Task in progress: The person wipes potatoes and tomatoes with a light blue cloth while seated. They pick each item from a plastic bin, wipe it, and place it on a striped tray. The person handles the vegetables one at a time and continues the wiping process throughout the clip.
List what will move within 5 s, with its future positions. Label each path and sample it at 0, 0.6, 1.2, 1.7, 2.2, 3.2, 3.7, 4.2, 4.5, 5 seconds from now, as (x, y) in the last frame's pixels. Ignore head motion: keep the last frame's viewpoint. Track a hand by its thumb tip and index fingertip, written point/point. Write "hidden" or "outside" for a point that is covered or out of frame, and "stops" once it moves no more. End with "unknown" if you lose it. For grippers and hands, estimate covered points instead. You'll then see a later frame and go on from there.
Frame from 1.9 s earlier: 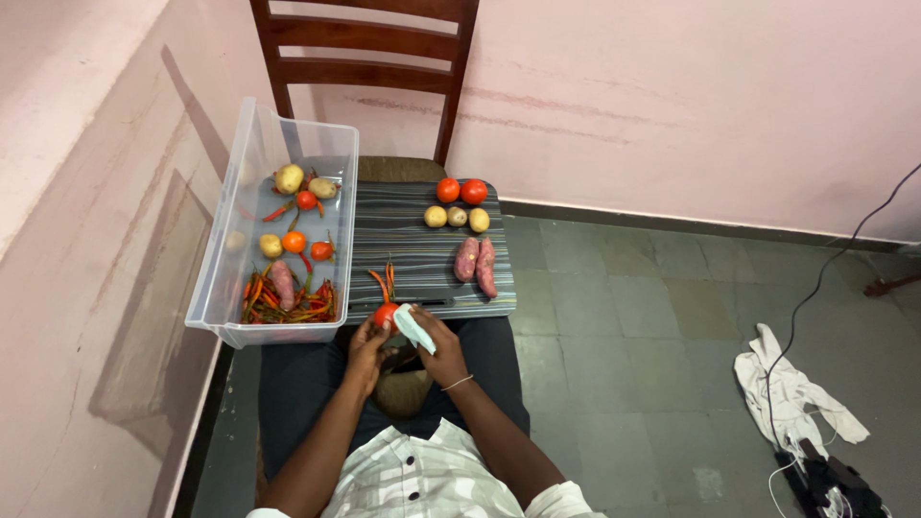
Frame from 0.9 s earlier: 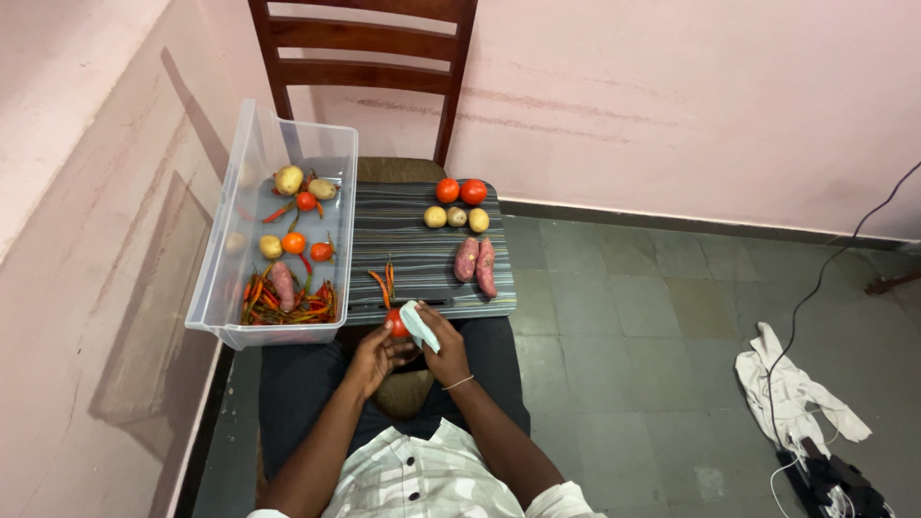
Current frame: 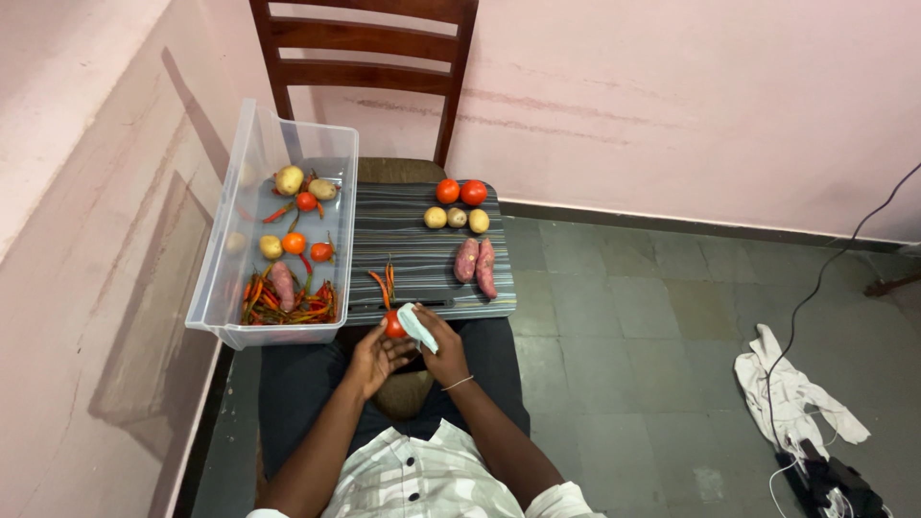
left hand: (381, 322)/(402, 327) (387, 329)/(393, 323) (381, 321)/(400, 323) (397, 332)/(397, 328) (376, 320)/(393, 319) (378, 321)/(389, 318) (404, 334)/(402, 331) (376, 321)/(391, 318) (382, 322)/(402, 326) (385, 325)/(391, 313)

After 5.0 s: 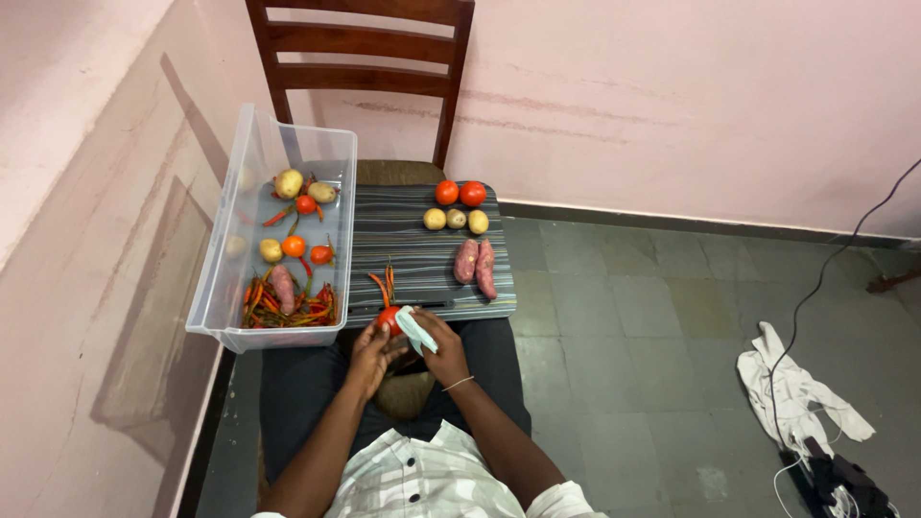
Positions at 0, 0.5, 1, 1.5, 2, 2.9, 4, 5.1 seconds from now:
red tomato: (390, 321) (401, 337) (383, 326) (396, 333) (397, 332) (382, 323) (393, 327) (395, 324)
left hand: (385, 327)/(390, 315) (406, 339)/(401, 327) (381, 325)/(385, 319) (398, 330)/(397, 316) (388, 327)/(398, 315) (372, 320)/(383, 318) (386, 326)/(391, 312) (385, 324)/(400, 322)

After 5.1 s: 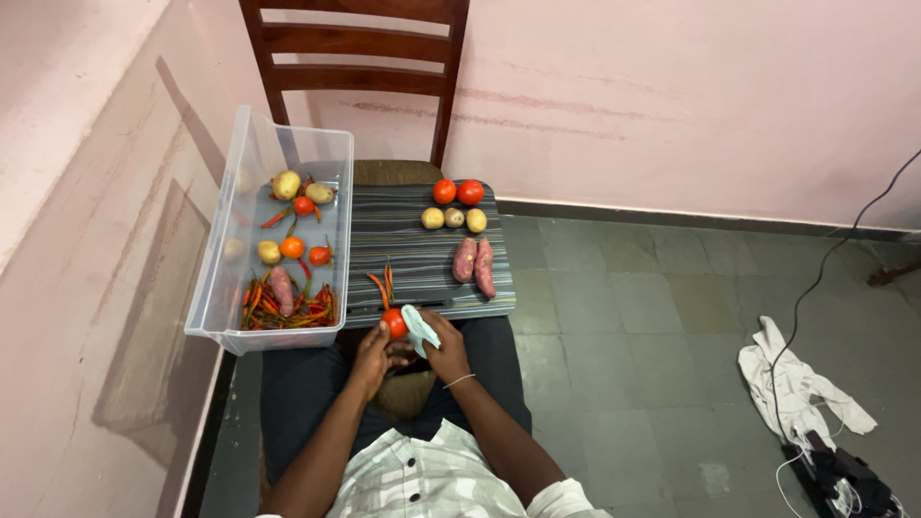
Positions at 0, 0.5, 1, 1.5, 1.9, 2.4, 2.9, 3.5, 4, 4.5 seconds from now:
left hand: (385, 324)/(399, 322) (407, 340)/(403, 329) (377, 322)/(394, 321) (403, 336)/(396, 323) (372, 320)/(387, 318) (395, 329)/(404, 325) (371, 320)/(392, 321) (385, 325)/(388, 319) (394, 329)/(402, 320) (368, 321)/(389, 317)

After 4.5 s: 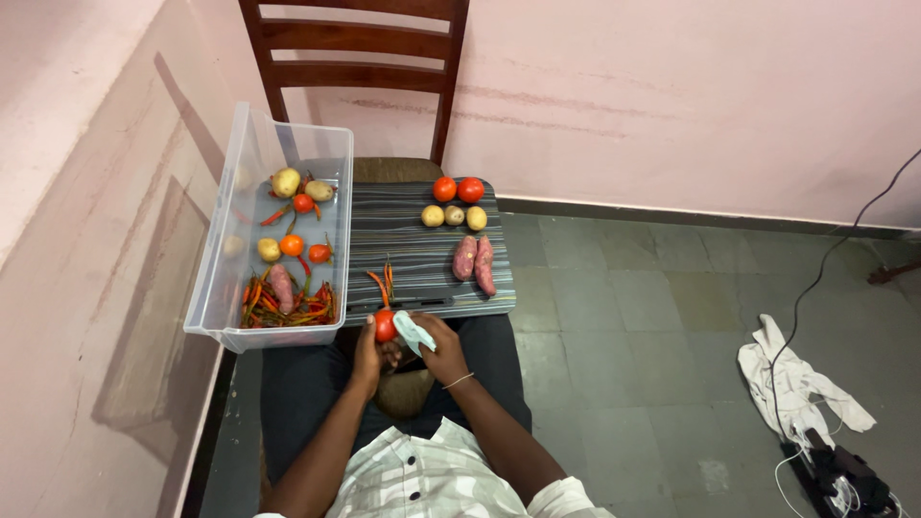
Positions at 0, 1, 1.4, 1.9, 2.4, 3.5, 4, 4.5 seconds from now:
red tomato: (384, 325) (382, 324) (403, 338) (385, 321) (407, 340) (377, 321) stops
left hand: (368, 319)/(389, 314) (364, 316)/(388, 310) (393, 326)/(399, 313) (372, 321)/(387, 318) (398, 327)/(404, 316) (377, 321)/(366, 301) (374, 319)/(374, 309) (391, 326)/(383, 306)
right hand: (422, 344)/(411, 318) (423, 341)/(410, 318) (426, 339)/(412, 315) (422, 343)/(407, 322) (427, 338)/(415, 313) (426, 324)/(435, 307) (416, 333)/(422, 318) (411, 344)/(404, 325)

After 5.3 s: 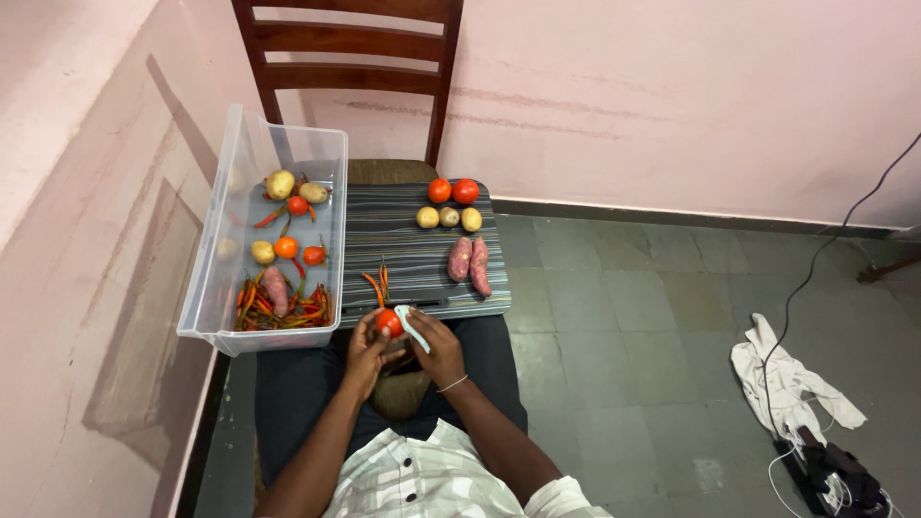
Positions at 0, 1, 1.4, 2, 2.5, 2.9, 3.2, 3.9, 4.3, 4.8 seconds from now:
red tomato: (389, 322) (380, 320) (392, 320) (387, 322) (387, 328) (395, 333) (383, 330) (378, 332) (384, 336) (391, 342)
light blue cloth: (412, 328) (403, 329) (414, 333) (407, 332) (406, 338) (415, 340) (404, 342) (403, 343) (400, 349) (410, 354)
left hand: (386, 328)/(382, 310) (388, 332)/(371, 316) (396, 337)/(385, 307) (391, 331)/(382, 304) (376, 326)/(382, 309) (381, 327)/(394, 314) (371, 323)/(379, 316) (362, 324)/(380, 325) (370, 322)/(387, 325) (380, 327)/(395, 334)
right hand: (411, 336)/(408, 316) (405, 341)/(396, 322) (415, 329)/(411, 313) (410, 339)/(403, 323) (406, 342)/(400, 324) (414, 334)/(411, 317) (407, 348)/(398, 330) (403, 347)/(400, 329) (401, 349)/(396, 335) (411, 335)/(410, 322)

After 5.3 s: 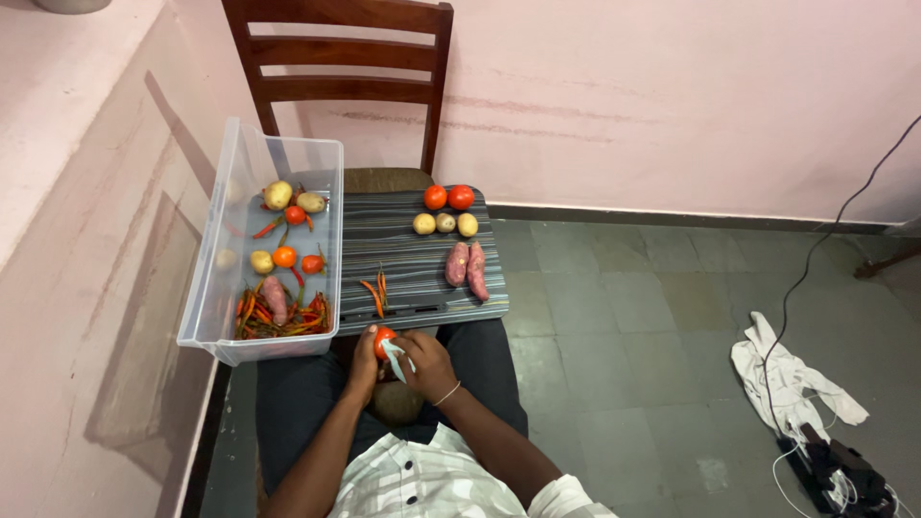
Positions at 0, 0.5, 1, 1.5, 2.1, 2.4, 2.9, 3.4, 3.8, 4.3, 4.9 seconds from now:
red tomato: (384, 342) (389, 348) (381, 339) (377, 339) (399, 350) (400, 353) (390, 343) (387, 338) (382, 342) (396, 354) (381, 340)
light blue cloth: (397, 357) (405, 353) (391, 361) (396, 359) (418, 354) (416, 353) (407, 360) (404, 361) (410, 363) (415, 361) (406, 368)
left hand: (370, 330)/(386, 336) (377, 333)/(392, 339) (365, 329)/(379, 328) (358, 326)/(380, 344) (389, 339)/(395, 334) (398, 343)/(395, 341) (386, 337)/(386, 335) (377, 330)/(383, 332) (371, 327)/(387, 341) (391, 337)/(397, 346) (368, 326)/(383, 338)
right hand: (398, 354)/(394, 340) (407, 345)/(402, 333) (392, 369)/(380, 359) (397, 361)/(390, 347) (411, 339)/(409, 330) (409, 344)/(407, 331) (400, 352)/(398, 339) (396, 356)/(393, 343) (403, 345)/(403, 334) (407, 345)/(406, 334) (396, 361)/(392, 347)

